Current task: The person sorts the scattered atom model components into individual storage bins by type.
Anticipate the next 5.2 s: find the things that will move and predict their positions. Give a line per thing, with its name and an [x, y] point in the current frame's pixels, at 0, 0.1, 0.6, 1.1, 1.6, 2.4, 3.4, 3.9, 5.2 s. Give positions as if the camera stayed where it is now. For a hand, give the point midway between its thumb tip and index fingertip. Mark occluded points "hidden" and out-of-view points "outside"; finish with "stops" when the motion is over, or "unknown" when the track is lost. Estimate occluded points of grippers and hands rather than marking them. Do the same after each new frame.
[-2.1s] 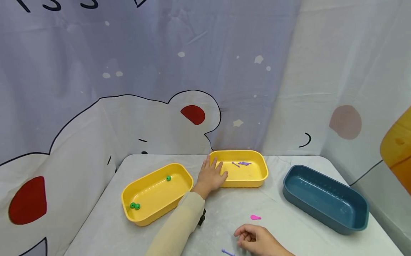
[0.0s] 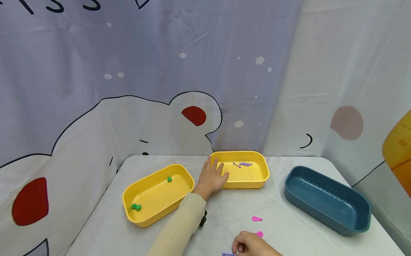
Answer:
thin purple bond stick: [229, 255] [231, 255] [236, 251] [237, 249] [233, 241] [239, 212] [240, 184] [242, 171] [240, 160]
right hand: [233, 251] [233, 251] [237, 248] [235, 248] [235, 239] [237, 211] [239, 181] [242, 169] [239, 157]

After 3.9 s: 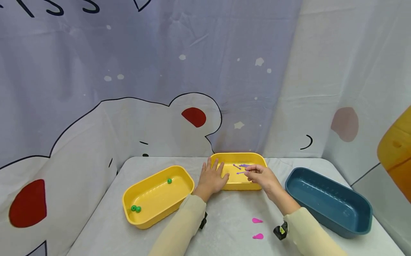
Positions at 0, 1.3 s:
thin purple bond stick: [242, 173] [240, 161]
right hand: [242, 171] [239, 159]

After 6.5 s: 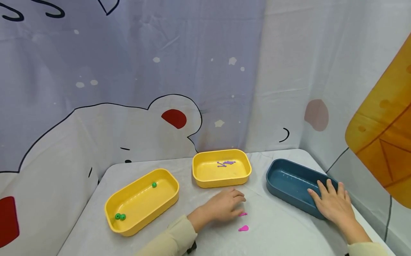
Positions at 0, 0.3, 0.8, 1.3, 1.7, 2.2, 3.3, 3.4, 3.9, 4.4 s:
pink teardrop-shaped model piece: [243, 214] [243, 214] [243, 214] [242, 213] [242, 213] [243, 214] [254, 207] [255, 207] [260, 202] [264, 194]
left hand: [241, 204] [240, 208] [237, 212] [238, 213] [238, 213] [238, 214] [249, 207] [250, 205] [255, 200] [259, 193]

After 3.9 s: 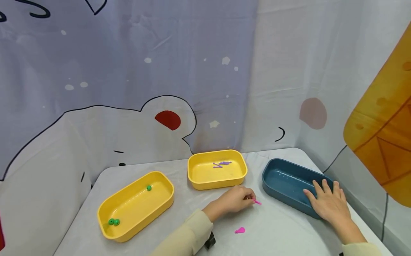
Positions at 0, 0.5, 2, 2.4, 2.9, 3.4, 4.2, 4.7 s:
pink teardrop-shaped model piece: [256, 203] [260, 195] [270, 181] [274, 176] [276, 172] [280, 169] [283, 186] [283, 186]
left hand: [251, 201] [255, 194] [265, 180] [268, 175] [271, 171] [274, 168] [276, 172] [271, 179]

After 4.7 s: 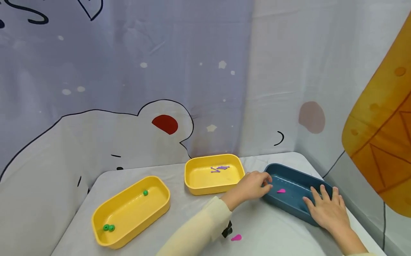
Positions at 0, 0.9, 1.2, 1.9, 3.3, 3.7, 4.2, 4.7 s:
left hand: [268, 184] [257, 198] [252, 201] [240, 213] [231, 234] stops

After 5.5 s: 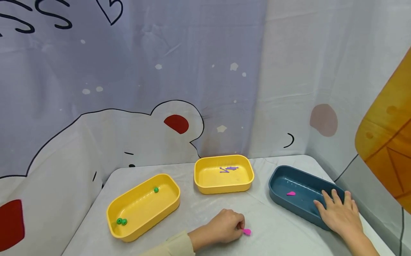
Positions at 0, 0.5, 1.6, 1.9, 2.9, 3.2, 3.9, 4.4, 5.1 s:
pink teardrop-shaped model piece: [247, 232] [248, 232] [257, 229] [261, 225] [277, 210] [279, 201] [282, 180] [282, 184] [282, 191]
left hand: [238, 228] [240, 227] [252, 227] [255, 223] [270, 208] [272, 199] [276, 179] [280, 174] [270, 175]

